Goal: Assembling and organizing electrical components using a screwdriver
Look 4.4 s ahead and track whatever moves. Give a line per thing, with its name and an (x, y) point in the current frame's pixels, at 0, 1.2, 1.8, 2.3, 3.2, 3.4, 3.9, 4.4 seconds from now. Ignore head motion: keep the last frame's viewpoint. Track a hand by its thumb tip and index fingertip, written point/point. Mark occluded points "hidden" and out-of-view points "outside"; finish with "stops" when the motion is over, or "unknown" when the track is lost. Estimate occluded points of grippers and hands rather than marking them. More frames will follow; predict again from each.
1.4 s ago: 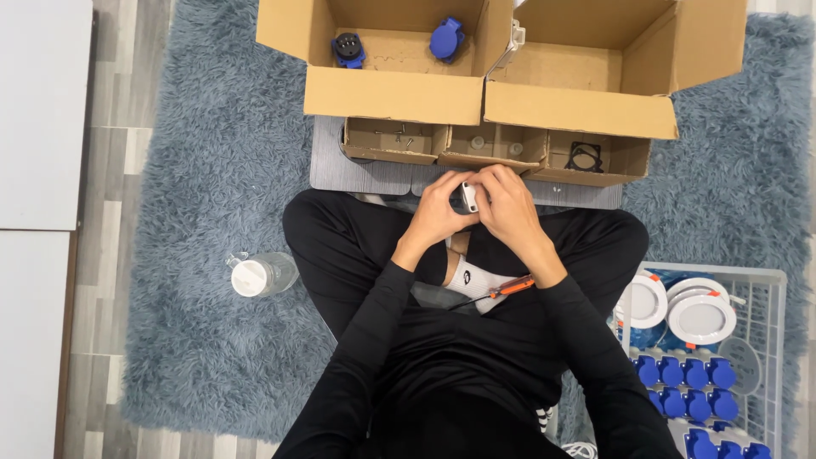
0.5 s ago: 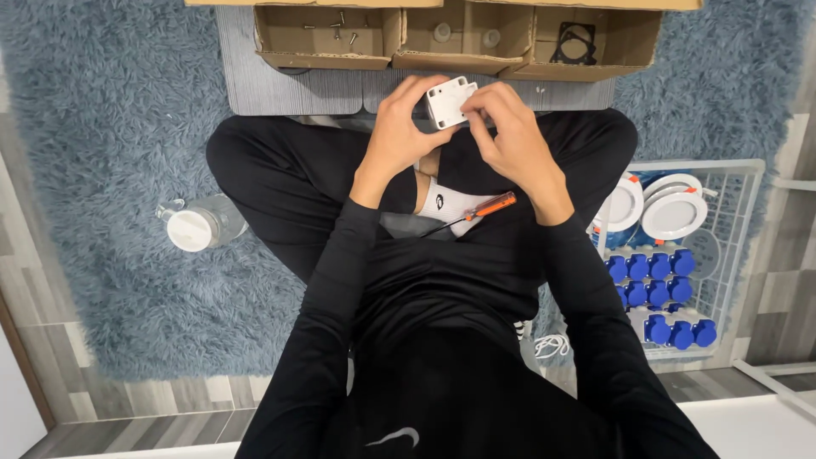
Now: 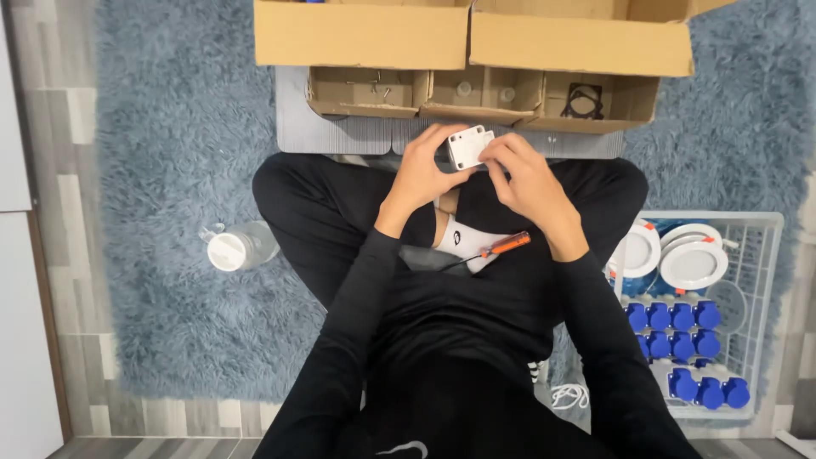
white square socket housing: (469, 147) (433, 182) (449, 207) (449, 212) (445, 207) (448, 208) outside outside
left hand: (474, 176)/(468, 130) (435, 188)/(432, 152) (451, 232)/(446, 197) (451, 227)/(447, 185) (446, 223)/(444, 185) (427, 197)/(442, 179) (483, 243)/(483, 212) (485, 254)/(484, 235)
right hand: (489, 159)/(483, 162) (490, 155)/(481, 152) (469, 214)/(464, 185) (456, 242)/(463, 198) (457, 226)/(461, 186) (465, 216)/(464, 183) outside (507, 7)/(521, 0)

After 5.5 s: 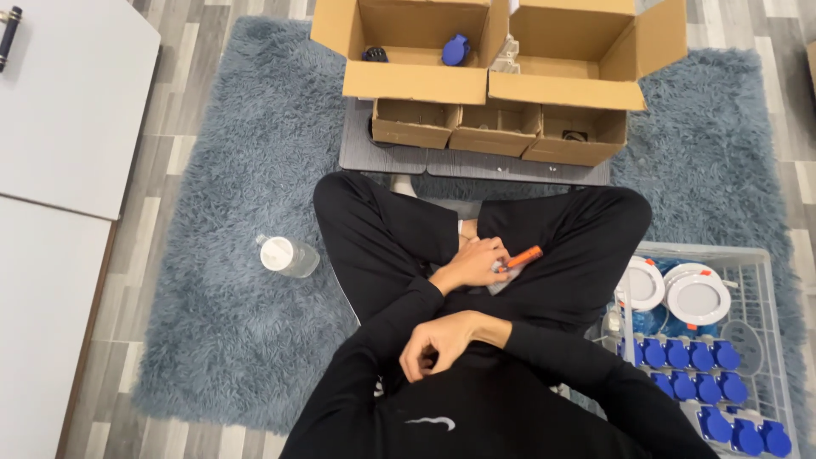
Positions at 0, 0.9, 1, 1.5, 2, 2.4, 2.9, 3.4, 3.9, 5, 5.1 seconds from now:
orange-handled screwdriver: (506, 265) (488, 313) (489, 330) (479, 304) (468, 281) (481, 289) (487, 301) (492, 296) (517, 268) stops
blue-capped socket with white base: (710, 422) (710, 422) (710, 422) (710, 422) (710, 422) (710, 422) (710, 422) (710, 422) (710, 422) (733, 380) (733, 314)
left hand: (509, 276)/(503, 266) (494, 242)/(488, 228) (497, 233)/(485, 218) (486, 270)/(464, 257) (491, 234)/(480, 231) (489, 241)/(482, 233) (496, 242)/(486, 236) (492, 241)/(485, 237) (494, 237)/(488, 234) (494, 249)/(489, 240) (494, 243)/(492, 232)
right hand: (433, 381)/(424, 384) (494, 325)/(502, 315) (496, 347)/(502, 335) (478, 326)/(488, 317) (471, 310)/(482, 299) (488, 318)/(494, 306) (492, 323)/(497, 312) (494, 317)/(499, 304) (614, 288)/(614, 284) (716, 381)/(761, 379) (711, 317)/(758, 309)

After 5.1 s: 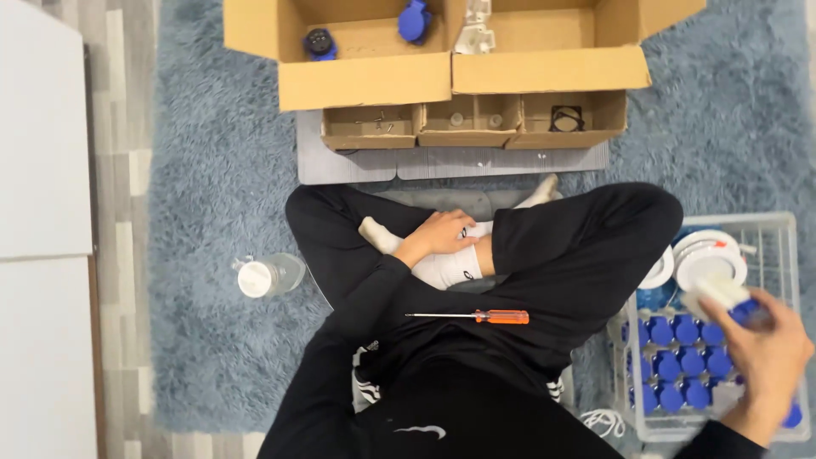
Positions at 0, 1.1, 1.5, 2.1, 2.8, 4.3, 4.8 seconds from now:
blue-capped socket with white base: (727, 300) (437, 168) (438, 169) (436, 167) (435, 165) (431, 151) (429, 159)
left hand: (474, 239)/(473, 223) (437, 165)/(439, 156) (446, 161)/(425, 162) (435, 167)/(432, 153) (441, 172)/(433, 152) (436, 157)/(421, 144) (428, 160)/(427, 149)
right hand: (702, 306)/(755, 295) (434, 183)/(441, 153) (433, 183)/(442, 152) (432, 182)/(442, 152) (434, 180)/(443, 151) (473, 166)/(479, 149) (513, 156)/(520, 144)

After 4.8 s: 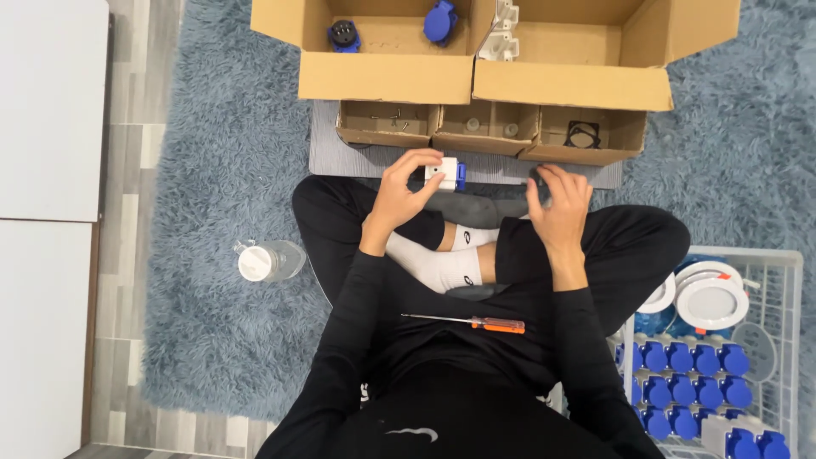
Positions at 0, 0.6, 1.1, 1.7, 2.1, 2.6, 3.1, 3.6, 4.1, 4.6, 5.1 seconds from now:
orange-handled screwdriver: (476, 323) (476, 323) (476, 323) (476, 323) (476, 323) (476, 323) (479, 312) (553, 220) (549, 210) stops
blue-capped socket with white base: (445, 175) (458, 180) (457, 180) (458, 182) (463, 182) (461, 183) (461, 180) (451, 180) stops
left hand: (443, 175)/(444, 163) (453, 182)/(462, 168) (460, 178)/(456, 165) (463, 170)/(467, 163) (474, 182)/(470, 170) (471, 194)/(473, 177) (469, 192)/(469, 173) (462, 192)/(461, 172) stops
right hand: (528, 179)/(535, 168) (454, 195)/(469, 163) (451, 195)/(465, 164) (452, 197)/(468, 166) (456, 196)/(469, 166) (486, 313)/(485, 308) (495, 324)/(486, 311) (589, 228)/(587, 218) (587, 214)/(582, 206) (587, 210)/(581, 202) (567, 220)/(572, 205)

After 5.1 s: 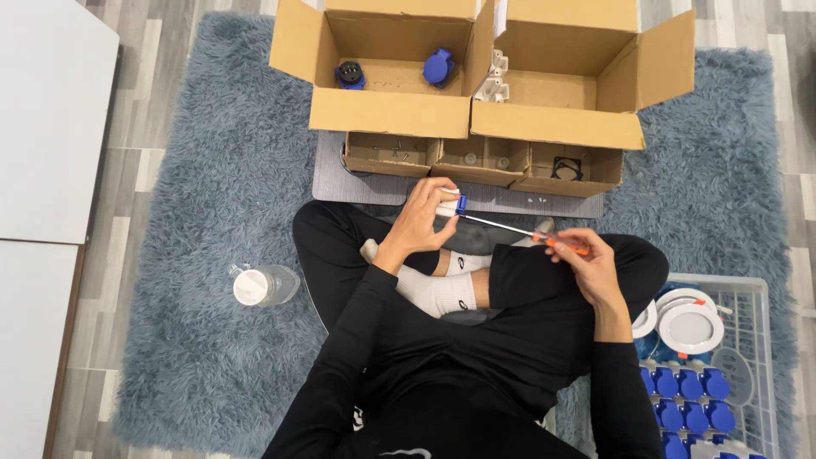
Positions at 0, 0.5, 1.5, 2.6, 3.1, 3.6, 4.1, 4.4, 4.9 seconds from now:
left hand: (457, 217)/(456, 199) (457, 217)/(456, 199) (452, 219)/(455, 199) (462, 210)/(468, 197) (405, 150)/(407, 152) (453, 215)/(459, 180) (451, 221)/(465, 200) (458, 221)/(463, 206) (465, 212)/(462, 208)
right hand: (555, 244)/(559, 231) (555, 239)/(555, 230) (563, 229)/(551, 228) (571, 241)/(575, 235) (571, 242)/(571, 234) (576, 234)/(574, 221) (585, 231)/(578, 224) (582, 230)/(574, 223) (579, 229)/(570, 224)

